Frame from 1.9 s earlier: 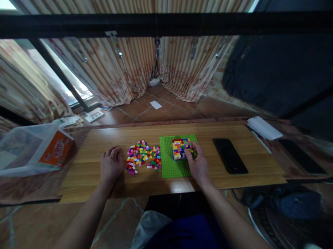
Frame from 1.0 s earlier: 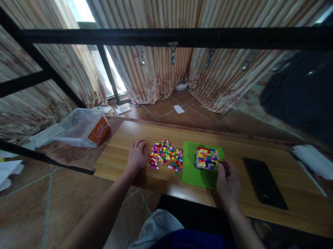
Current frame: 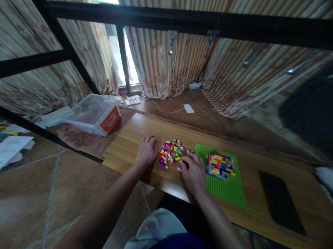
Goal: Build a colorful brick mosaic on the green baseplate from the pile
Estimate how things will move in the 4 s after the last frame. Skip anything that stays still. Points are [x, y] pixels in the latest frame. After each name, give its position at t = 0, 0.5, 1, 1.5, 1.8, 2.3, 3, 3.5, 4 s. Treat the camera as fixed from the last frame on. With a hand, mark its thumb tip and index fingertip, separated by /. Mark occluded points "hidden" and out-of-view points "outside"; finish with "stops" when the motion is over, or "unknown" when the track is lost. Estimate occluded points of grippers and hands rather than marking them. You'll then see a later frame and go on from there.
small yellow brick: hidden hidden [211, 179] [230, 175] [227, 172] [226, 172] hidden hidden hidden
right hand: [182, 161]/[180, 160] [180, 158]/[178, 159] [213, 182]/[209, 179] [233, 177]/[227, 175] [230, 175]/[224, 173] [230, 177]/[223, 174] [210, 184]/[205, 180] [186, 174]/[184, 176] [187, 149]/[187, 143]

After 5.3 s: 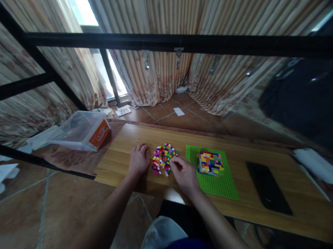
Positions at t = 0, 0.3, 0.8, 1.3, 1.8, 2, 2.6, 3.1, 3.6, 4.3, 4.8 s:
small orange-yellow brick: hidden hidden [225, 169] [219, 164] [223, 166] [223, 167] hidden hidden hidden hidden hidden
right hand: [172, 162]/[169, 164] [194, 176]/[190, 174] [228, 171]/[224, 171] [221, 168]/[220, 167] [221, 168]/[222, 165] [222, 169]/[222, 165] [199, 181]/[194, 179] [177, 174]/[175, 176] [178, 171]/[175, 173] [230, 172]/[224, 172] [223, 167]/[222, 168]

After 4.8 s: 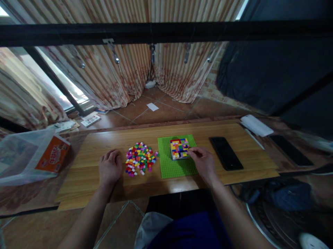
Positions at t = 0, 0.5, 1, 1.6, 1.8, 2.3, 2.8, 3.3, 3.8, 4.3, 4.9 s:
small red brick: hidden hidden hidden hidden [151, 170] [169, 169] [191, 159] [187, 155] [188, 154] [189, 154] hidden
right hand: [188, 151]/[189, 152] [187, 152]/[190, 150] [197, 151]/[195, 152] [149, 174]/[149, 172] [151, 171]/[149, 169] [170, 171]/[167, 171] [193, 157]/[191, 156] [188, 155]/[187, 154] [189, 155]/[189, 155] [189, 154]/[190, 154] [179, 168]/[178, 166]

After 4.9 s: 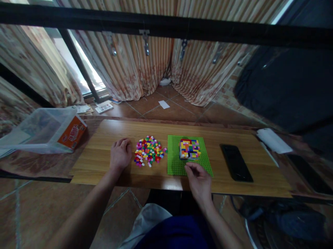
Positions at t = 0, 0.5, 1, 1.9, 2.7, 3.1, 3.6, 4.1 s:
small magenta brick: hidden hidden [164, 163] [200, 155] stops
right hand: [187, 166]/[186, 165] [158, 163]/[158, 164] [165, 164]/[162, 165] [200, 156]/[198, 155] [201, 157]/[200, 154] [201, 155]/[202, 154] [200, 155]/[201, 154] [170, 160]/[165, 157]

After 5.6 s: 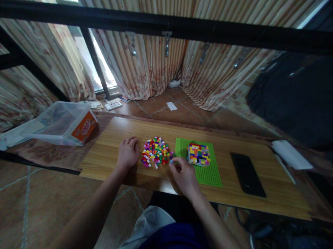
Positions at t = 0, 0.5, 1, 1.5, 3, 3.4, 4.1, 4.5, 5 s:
green baseplate with brick mosaic: [197, 160] [197, 160] [197, 160] [197, 160] [203, 160] [201, 162] [184, 159] [192, 159] [193, 159]
small light blue brick: [171, 162] [208, 171] [210, 162] [210, 162] hidden hidden hidden hidden hidden
right hand: [170, 164]/[170, 163] [207, 173]/[208, 171] [208, 163]/[208, 160] [212, 161]/[211, 160] [204, 162]/[209, 143] [207, 165]/[201, 144] [194, 164]/[180, 144] [198, 163]/[188, 145] [173, 153]/[171, 154]

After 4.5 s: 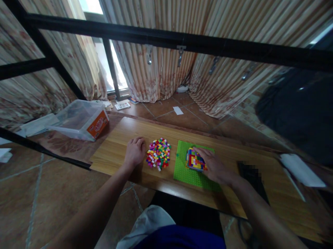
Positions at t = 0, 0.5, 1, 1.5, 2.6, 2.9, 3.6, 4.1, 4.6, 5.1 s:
left hand: [144, 145]/[147, 142] [144, 144]/[146, 142] [144, 144]/[146, 142] [144, 144]/[145, 141] [144, 143]/[146, 141] [144, 143]/[146, 141] [145, 143]/[145, 140] [144, 144]/[144, 140] [145, 144]/[144, 140] [149, 139]/[148, 136]
right hand: [202, 168]/[193, 149] [178, 155]/[175, 157] [206, 155]/[200, 153] [230, 186]/[226, 180] [230, 182]/[224, 177] [230, 181]/[226, 176] [236, 174]/[228, 170] [216, 135]/[211, 134] [216, 136]/[211, 135] [221, 135]/[218, 132]

